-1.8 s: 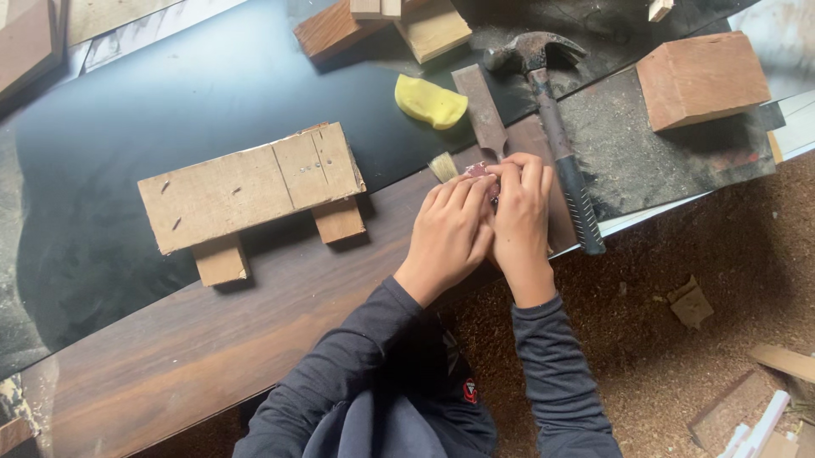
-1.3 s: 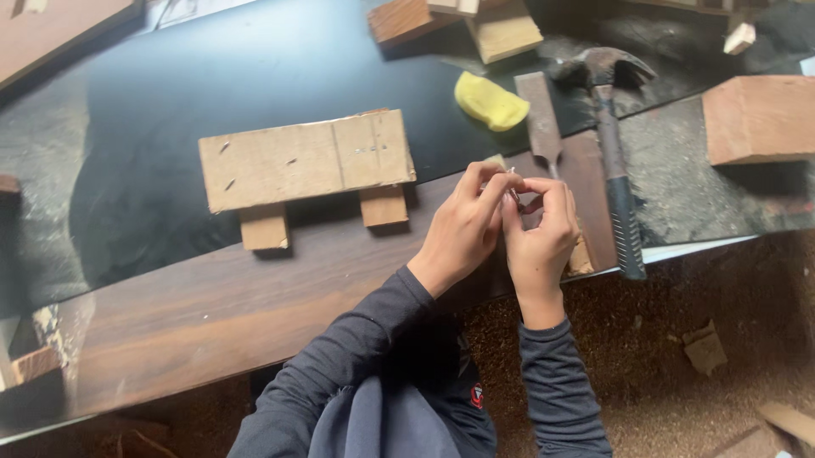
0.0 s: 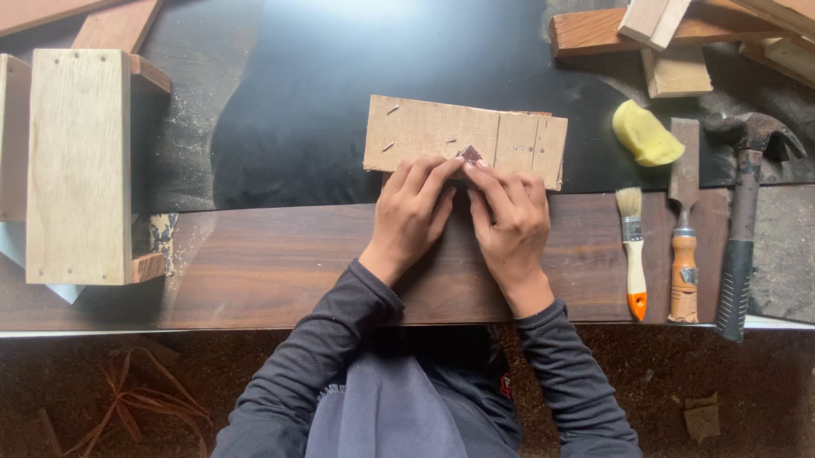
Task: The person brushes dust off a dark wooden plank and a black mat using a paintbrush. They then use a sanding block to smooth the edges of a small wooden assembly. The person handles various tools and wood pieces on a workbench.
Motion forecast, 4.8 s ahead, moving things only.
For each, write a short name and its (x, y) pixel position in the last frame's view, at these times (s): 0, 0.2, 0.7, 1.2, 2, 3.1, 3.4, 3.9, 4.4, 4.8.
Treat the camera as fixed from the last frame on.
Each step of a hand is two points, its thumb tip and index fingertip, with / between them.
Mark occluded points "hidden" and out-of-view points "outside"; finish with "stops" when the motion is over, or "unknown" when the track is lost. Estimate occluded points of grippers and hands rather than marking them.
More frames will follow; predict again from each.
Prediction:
small folded reddish sandpaper: (469, 156) (468, 157) (468, 158) (496, 144) (521, 149) (550, 152) (553, 149) (527, 154) (520, 148) (541, 123)
left hand: (448, 192)/(456, 162) (452, 186)/(455, 163) (453, 185)/(455, 146) (454, 176)/(452, 165) (451, 176)/(451, 164) (490, 248)/(510, 165) (489, 244)/(511, 167) (489, 239)/(510, 170) (486, 228)/(510, 169) (486, 226)/(508, 168)
right hand: (473, 189)/(471, 168) (474, 191)/(470, 171) (475, 177)/(474, 164) (496, 167)/(499, 158) (519, 166)/(522, 167) (546, 170)/(551, 174) (548, 164)/(553, 169) (525, 170)/(531, 168) (521, 159)/(527, 152) (540, 138)/(542, 137)

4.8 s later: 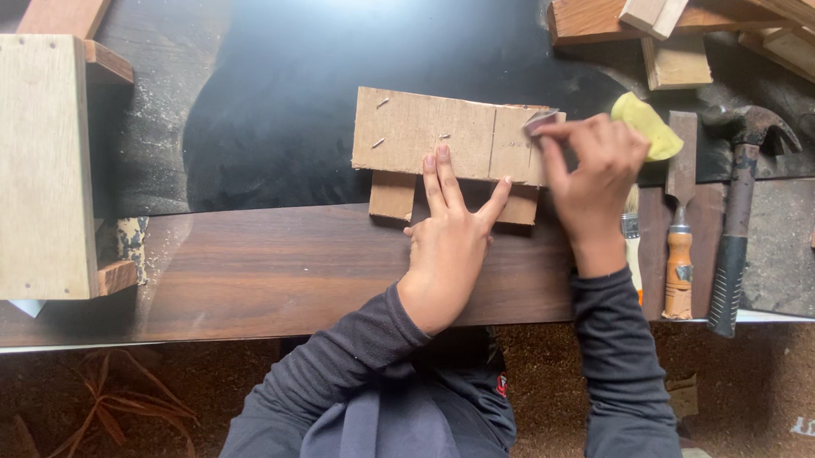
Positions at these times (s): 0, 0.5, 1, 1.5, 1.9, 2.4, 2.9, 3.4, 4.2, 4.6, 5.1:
small folded reddish sandpaper: (542, 123) (550, 105) (510, 131) (527, 107) (504, 100) (489, 113) (464, 157) (470, 144) (479, 159) (443, 173) (462, 169)
small plywood assembly with two legs: (458, 139) (460, 138) (461, 140) (459, 137) (459, 140) (456, 140) (456, 143) (457, 142) (453, 146) (453, 152) (469, 153)
left hand: (483, 231)/(508, 171) (485, 235)/(508, 172) (487, 233)/(509, 169) (486, 235)/(508, 170) (481, 236)/(500, 170) (479, 241)/(491, 172) (461, 241)/(419, 185) (455, 239)/(419, 181) (429, 222)/(396, 165) (416, 227)/(386, 172) (438, 256)/(412, 189)
right hand: (541, 140)/(543, 139) (544, 137)/(541, 131) (517, 145)/(517, 139) (532, 124)/(530, 123) (509, 115)/(508, 113) (486, 127)/(486, 121) (466, 171)/(470, 162) (470, 165)/(470, 160) (475, 175)/(482, 172) (438, 187)/(448, 181) (459, 186)/(465, 182)

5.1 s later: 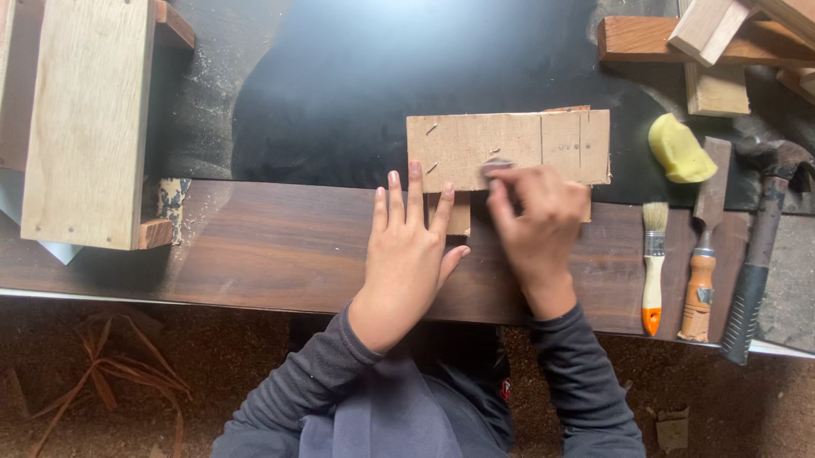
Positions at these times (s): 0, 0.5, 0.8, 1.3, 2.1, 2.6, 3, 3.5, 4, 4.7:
small folded reddish sandpaper: (497, 169) (519, 168) (519, 169) (470, 178) (483, 171) (473, 169) (494, 166) (475, 175) (446, 183) (413, 189)
left hand: (463, 251)/(448, 182) (463, 251)/(444, 183) (460, 254)/(443, 185) (457, 247)/(443, 181) (480, 289)/(446, 209) (483, 291)/(446, 224) (481, 284)/(448, 217) (479, 285)/(446, 219) (476, 285)/(444, 227) (477, 290)/(445, 238)
right hand: (493, 185)/(498, 182) (507, 180)/(514, 179) (506, 186)/(511, 182) (471, 190)/(478, 186) (471, 185)/(479, 181) (466, 184)/(472, 182) (485, 181)/(492, 174) (466, 191)/(473, 187) (445, 205)/(450, 196) (427, 206)/(423, 194)

